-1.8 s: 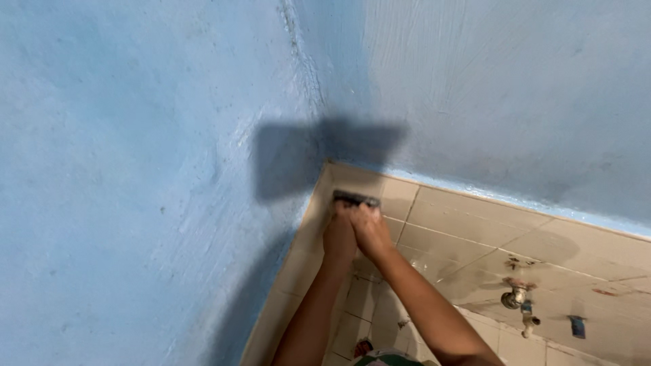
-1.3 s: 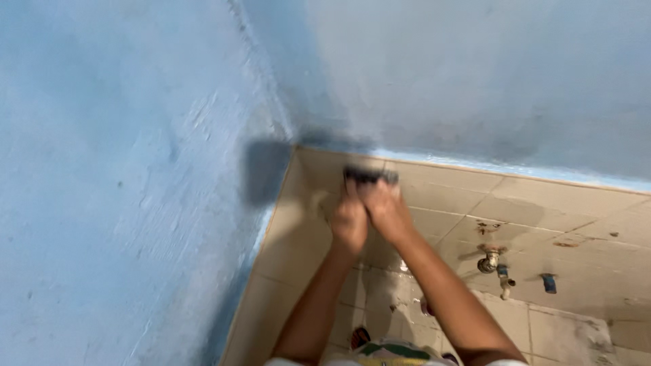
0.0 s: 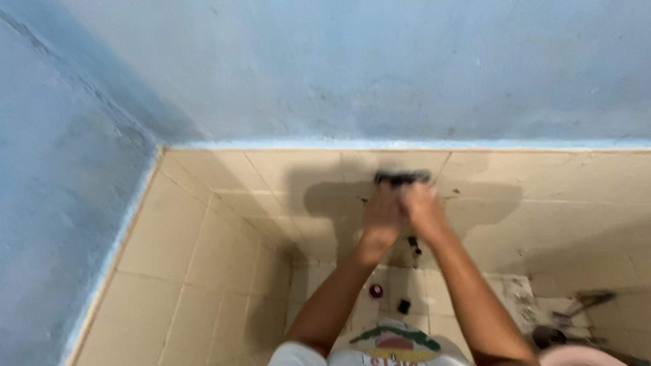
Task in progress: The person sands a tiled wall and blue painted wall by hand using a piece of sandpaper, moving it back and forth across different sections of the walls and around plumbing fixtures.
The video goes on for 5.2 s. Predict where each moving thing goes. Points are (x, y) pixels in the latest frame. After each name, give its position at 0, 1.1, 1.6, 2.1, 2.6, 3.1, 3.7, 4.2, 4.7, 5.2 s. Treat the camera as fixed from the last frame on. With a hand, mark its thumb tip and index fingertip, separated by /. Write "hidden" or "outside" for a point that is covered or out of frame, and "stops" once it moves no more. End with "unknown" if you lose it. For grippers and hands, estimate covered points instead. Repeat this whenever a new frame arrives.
black scrubbing pad with handle: (403, 178) (318, 171) (229, 183) (298, 193) (357, 196) (407, 201) (408, 210) (363, 196) (316, 208) (283, 199)
left hand: (400, 201)/(395, 192) (306, 196)/(304, 179) (223, 202)/(217, 191) (285, 219)/(281, 201) (350, 224)/(348, 202) (393, 221)/(392, 210) (393, 230)/(392, 224) (348, 215)/(348, 212) (296, 227)/(301, 222) (264, 221)/(272, 209)
right hand: (403, 201)/(401, 203) (314, 198)/(312, 196) (232, 209)/(220, 193) (299, 219)/(295, 213) (359, 217)/(355, 213) (403, 219)/(401, 219) (409, 234)/(404, 233) (362, 215)/(358, 215) (314, 229)/(310, 227) (280, 219)/(276, 220)

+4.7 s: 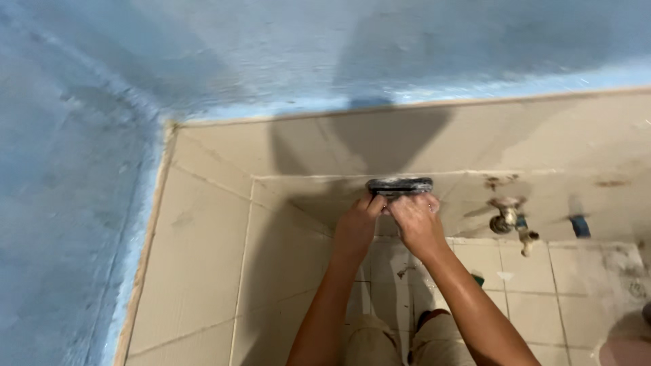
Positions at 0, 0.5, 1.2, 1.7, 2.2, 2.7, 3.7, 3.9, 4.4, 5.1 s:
black scrubbing pad with handle: (400, 187) (358, 177) (319, 169) (337, 196) (358, 182) (395, 189) (345, 188) (310, 195) (334, 210) (369, 183)
left hand: (375, 213)/(380, 207) (334, 207)/(341, 191) (305, 191)/(307, 186) (339, 210)/(325, 199) (357, 200)/(347, 185) (385, 201)/(386, 188) (341, 223)/(337, 215) (310, 226)/(301, 214) (325, 230)/(323, 218) (367, 207)/(359, 206)
right hand: (398, 214)/(391, 213) (355, 206)/(349, 205) (319, 202)/(310, 188) (335, 214)/(329, 206) (354, 200)/(351, 195) (385, 206)/(387, 199) (333, 202)/(340, 193) (295, 211)/(301, 206) (327, 227)/(321, 223) (358, 194)/(368, 199)

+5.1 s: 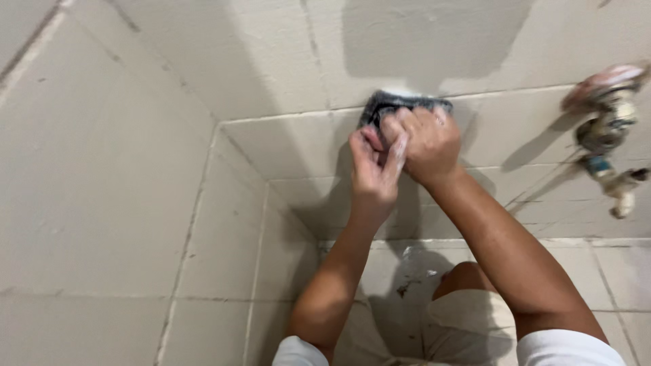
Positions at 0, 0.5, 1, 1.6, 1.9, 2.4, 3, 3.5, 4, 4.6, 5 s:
black scrubbing pad with handle: (405, 107) (473, 109) (624, 138) (452, 166) (537, 177) (575, 182) (496, 170) (427, 173) (416, 159) (364, 154) (335, 203)
left hand: (397, 153)/(382, 151) (465, 159)/(444, 155) (493, 186)/(491, 161) (445, 174)/(440, 165) (425, 186)/(428, 172) (467, 194)/(475, 185) (430, 174)/(432, 169) (430, 185)/(412, 179) (390, 165)/(400, 169) (338, 166)/(350, 168) (320, 197)/(331, 199)
right hand: (382, 128)/(400, 136) (440, 136)/(457, 145) (591, 160)/(616, 142) (460, 177)/(469, 173) (523, 181)/(526, 180) (569, 182)/(565, 187) (496, 173)/(506, 169) (418, 192)/(424, 179) (401, 186)/(404, 182) (361, 187)/(350, 180) (332, 222)/(326, 215)

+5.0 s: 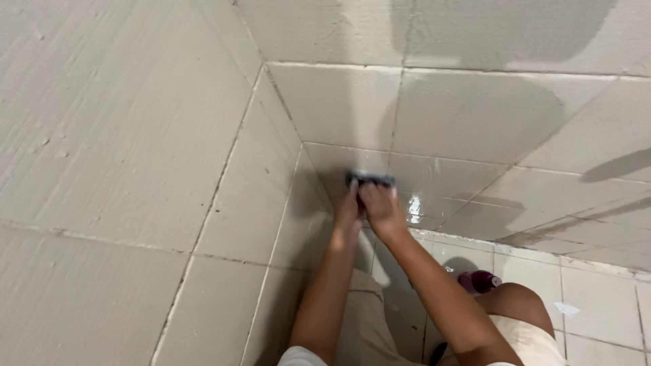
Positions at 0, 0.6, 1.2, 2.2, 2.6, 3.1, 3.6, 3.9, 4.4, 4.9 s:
black scrubbing pad with handle: (370, 182) (362, 188) (505, 188) (364, 198) (544, 221) (468, 204) (479, 221) (395, 216) (365, 209) (425, 219)
left hand: (356, 174)/(365, 178) (346, 184)/(362, 183) (509, 201)/(493, 195) (363, 202)/(357, 200) (556, 241)/(551, 235) (460, 214)/(456, 209) (489, 232)/(480, 228) (397, 221)/(391, 216) (361, 217)/(356, 214) (429, 226)/(428, 233)
right hand: (366, 199)/(361, 191) (359, 204)/(355, 198) (497, 206)/(504, 204) (357, 218)/(360, 208) (460, 231)/(471, 225) (454, 209)/(467, 202) (466, 220)/(479, 220) (374, 223)/(399, 211) (369, 211)/(368, 207) (439, 223)/(438, 218)

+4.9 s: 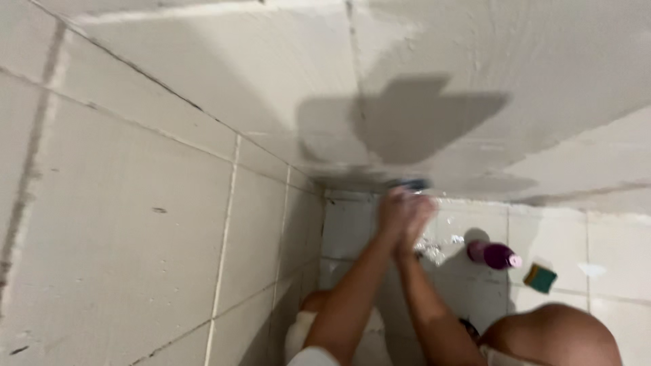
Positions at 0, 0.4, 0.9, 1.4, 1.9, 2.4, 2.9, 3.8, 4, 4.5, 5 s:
black scrubbing pad with handle: (409, 186) (422, 181) (356, 175) (375, 195) (401, 195) (429, 212) (420, 212) (398, 192) (399, 189) (463, 207) (385, 196)
left hand: (414, 194)/(413, 202) (417, 194)/(412, 185) (351, 203)/(335, 177) (342, 198)/(337, 184) (342, 195)/(336, 180) (375, 205)/(377, 196) (358, 198)/(362, 191) (362, 198)/(366, 190) (359, 188)/(364, 181) (359, 190)/(363, 180) (375, 194)/(378, 185)
right hand: (424, 191)/(424, 184) (418, 200)/(425, 190) (342, 192)/(341, 186) (364, 207)/(362, 202) (390, 212)/(393, 211) (416, 222)/(419, 216) (400, 219)/(413, 216) (404, 194)/(427, 193) (409, 194)/(426, 190) (455, 205)/(473, 215) (396, 197)/(402, 198)

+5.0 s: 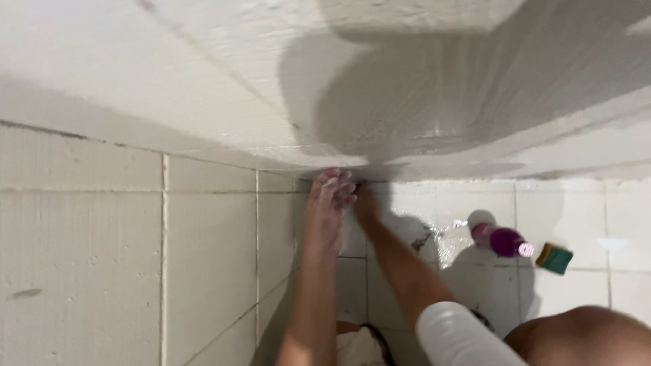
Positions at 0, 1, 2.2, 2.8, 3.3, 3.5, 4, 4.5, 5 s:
black scrubbing pad with handle: (361, 182) (389, 184) (312, 176) (319, 191) (307, 185) (306, 186) (310, 217) (304, 212) (308, 199)
left hand: (333, 184)/(335, 173) (275, 205)/(280, 189) (199, 250)/(204, 228) (213, 246)/(217, 226) (233, 259)/(235, 245) (246, 268)/(248, 252) (298, 251)/(301, 242) (298, 248)/(298, 237) (283, 245)/(287, 235)
right hand: (372, 180)/(380, 180) (410, 179)/(396, 174) (304, 189)/(307, 183) (312, 208)/(323, 200) (307, 175)/(316, 171) (307, 166)/(316, 167) (313, 195)/(321, 188) (302, 191)/(307, 171) (301, 182)/(310, 173)

